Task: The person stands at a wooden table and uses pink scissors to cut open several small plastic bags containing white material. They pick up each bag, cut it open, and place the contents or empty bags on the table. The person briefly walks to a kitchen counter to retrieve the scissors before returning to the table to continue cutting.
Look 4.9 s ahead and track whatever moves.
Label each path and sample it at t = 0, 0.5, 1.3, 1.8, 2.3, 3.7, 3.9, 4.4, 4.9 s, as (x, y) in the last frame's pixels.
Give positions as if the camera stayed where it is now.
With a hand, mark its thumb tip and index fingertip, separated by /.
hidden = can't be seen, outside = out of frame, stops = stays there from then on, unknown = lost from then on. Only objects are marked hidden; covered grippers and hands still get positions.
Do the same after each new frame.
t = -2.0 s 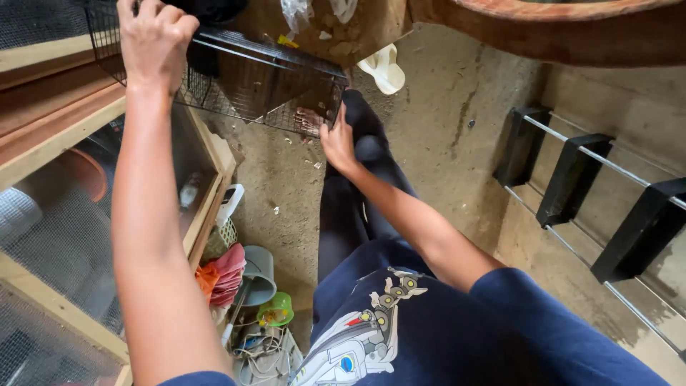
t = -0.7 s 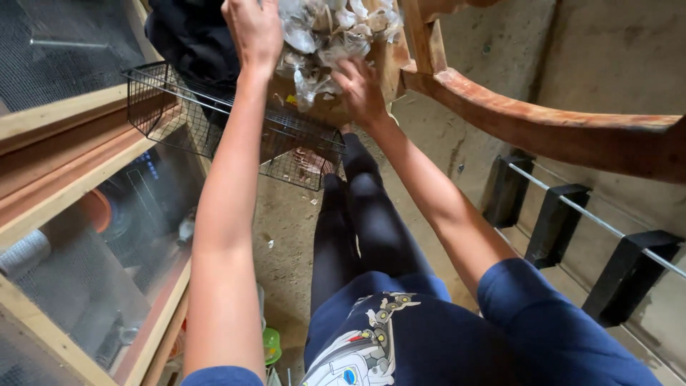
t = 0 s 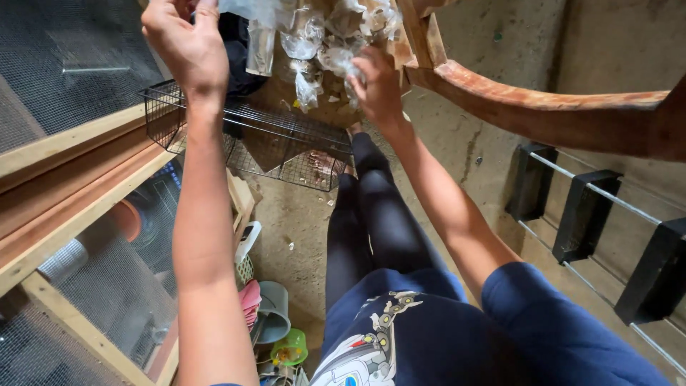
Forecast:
light blue container with clear plastic: (244, 9) (220, 1) outside outside hidden hidden hidden hidden hidden
small crumpled clear plastic bag: hidden hidden hidden (311, 49) (319, 120) (304, 143) (264, 119) (231, 171) (309, 159)
small twisted clear plastic bag: (341, 62) (334, 87) (366, 108) (379, 60) (372, 79) (390, 101) stops
right hand: (353, 73)/(354, 62) (339, 95)/(343, 82) (375, 110)/(372, 109) (369, 65)/(377, 42) (326, 85)/(330, 87) (301, 147)/(299, 134) (345, 81)/(345, 61) (370, 93)/(366, 83) (363, 88)/(358, 80)

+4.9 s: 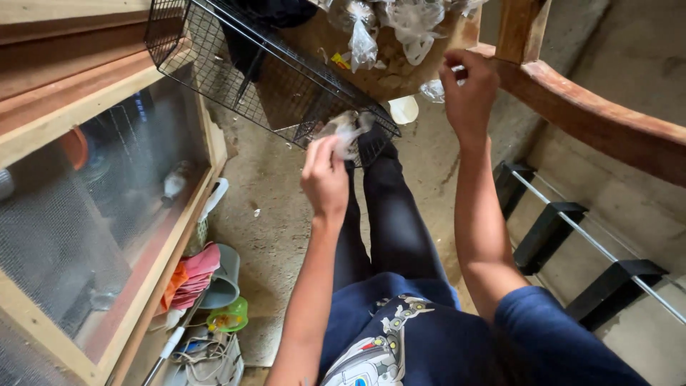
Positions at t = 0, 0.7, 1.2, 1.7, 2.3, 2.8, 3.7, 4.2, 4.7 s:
small crumpled clear plastic bag: (345, 131) (360, 127) stops
knotted clear bag with brown contents: (362, 45) (354, 67) (396, 138) (428, 193) (413, 370) (464, 357) (484, 356) (480, 339) (474, 315)
left hand: (338, 144)/(339, 138) (315, 130)/(314, 115) (388, 141)/(389, 129) (391, 242)/(386, 250) outside outside outside outside (498, 374)/(479, 373)
right hand: (443, 65)/(441, 55) (387, 41)/(388, 37) (414, 83)/(416, 72) (406, 264)/(402, 263) outside outside (511, 357)/(505, 351) (491, 335)/(488, 328) (477, 314)/(472, 304)

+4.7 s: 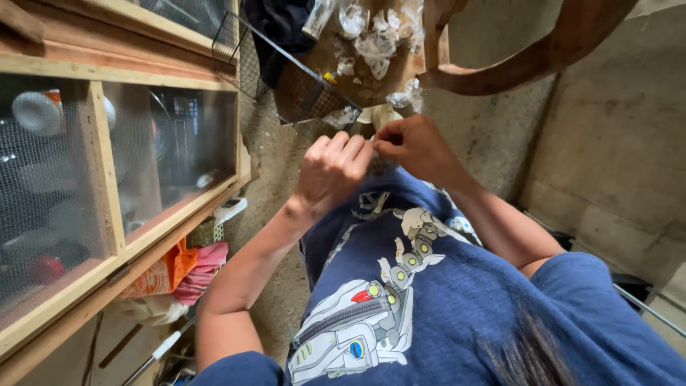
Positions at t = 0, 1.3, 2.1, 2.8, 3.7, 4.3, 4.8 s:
knotted clear bag with brown contents: (374, 152) (375, 164) (377, 169) (355, 126) (347, 141) (360, 178) (339, 137)
left hand: (366, 143)/(361, 155) (367, 151)/(368, 155) (357, 150)/(358, 160) (353, 140)/(351, 139) (351, 165)/(351, 158) (346, 159)/(348, 163) (336, 149)/(338, 153)
right hand: (373, 146)/(373, 146) (378, 153)/(375, 156) (373, 150)/(374, 153) (360, 136)/(361, 137) (358, 157)/(355, 154) (352, 158)/(353, 164) (347, 154)/(346, 152)

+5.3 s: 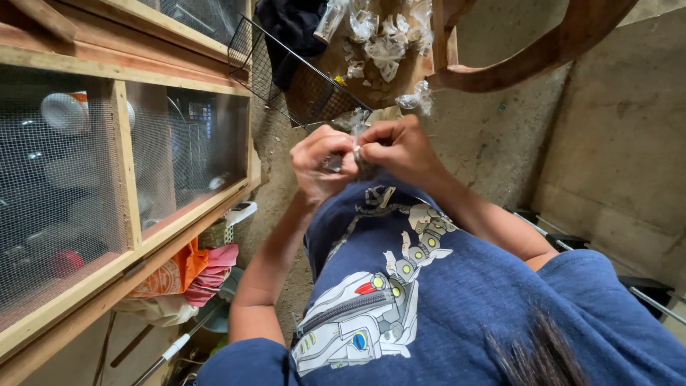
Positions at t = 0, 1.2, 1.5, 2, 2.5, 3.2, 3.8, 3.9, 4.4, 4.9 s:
knotted clear bag with brown contents: (359, 155) (365, 146) (366, 123) (359, 132) (362, 165) (359, 189) (355, 170) (363, 161) (352, 168) (351, 176)
left hand: (354, 145)/(355, 150) (364, 143)/(354, 150) (367, 141)/(360, 139) (355, 153)/(355, 153) (360, 190)/(359, 181) (350, 173)/(353, 169) (344, 176)/(343, 172) (352, 176)/(352, 170) (344, 176)/(345, 171) (349, 182)/(347, 182)
right hand: (361, 148)/(358, 152) (359, 144)/(356, 146) (361, 141)/(358, 141) (355, 153)/(355, 148) (355, 177)/(353, 177) (357, 169)/(356, 177) (353, 175)/(351, 181) (356, 174)/(357, 179) stops

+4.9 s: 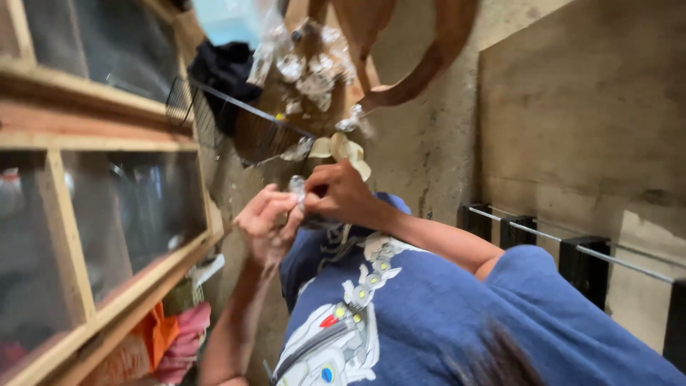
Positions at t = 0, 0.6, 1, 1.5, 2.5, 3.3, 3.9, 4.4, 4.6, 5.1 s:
knotted clear bag with brown contents: (299, 195) (302, 217) (285, 217) (279, 209) (277, 190) (278, 147) (267, 135) (289, 138) (290, 138) (285, 140)
left hand: (298, 199)/(295, 200) (292, 210)/(297, 214) (288, 206)/(290, 209) (267, 197)/(275, 185) (284, 183)/(271, 167) (262, 140)/(262, 149) (261, 151)/(263, 131) (278, 148)/(282, 133) (280, 147)/(285, 134) (276, 149)/(279, 136)
right hand: (303, 196)/(305, 197) (305, 204)/(308, 205) (296, 203)/(301, 204) (287, 206)/(291, 200) (286, 184)/(288, 180) (295, 152)/(295, 149) (333, 120)/(331, 113) (311, 119)/(312, 104) (304, 111)/(306, 112) (307, 113)/(306, 107)

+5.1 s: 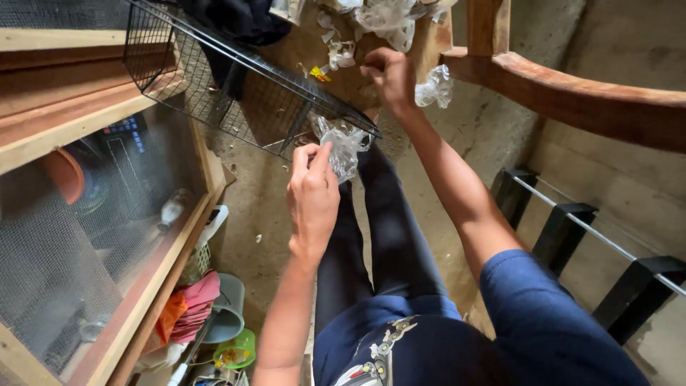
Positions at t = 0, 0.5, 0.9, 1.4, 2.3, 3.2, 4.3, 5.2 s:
knotted clear bag with brown contents: (340, 153) (338, 158) (334, 157) (339, 155) (332, 148) (306, 149) (318, 158) (322, 157)
crumpled white wrapper scrap: (341, 55) (327, 53) (309, 51) stops
dried brown leaves: hidden hidden hidden hidden (391, 80) (320, 156) (317, 161) (322, 161)
left hand: (324, 168)/(331, 147) (322, 172)/(330, 150) (320, 170)/(326, 151) (326, 171)/(332, 152) (315, 168)/(320, 154) (321, 176)/(314, 151) (311, 184)/(306, 159) (315, 181)/(310, 157)
right hand: (362, 70)/(362, 61) (340, 67)/(341, 67) (371, 60)/(367, 54) (369, 78)/(362, 59) (381, 95)/(390, 72) (326, 159)/(317, 149) (376, 110)/(389, 70) (366, 79)/(342, 77)

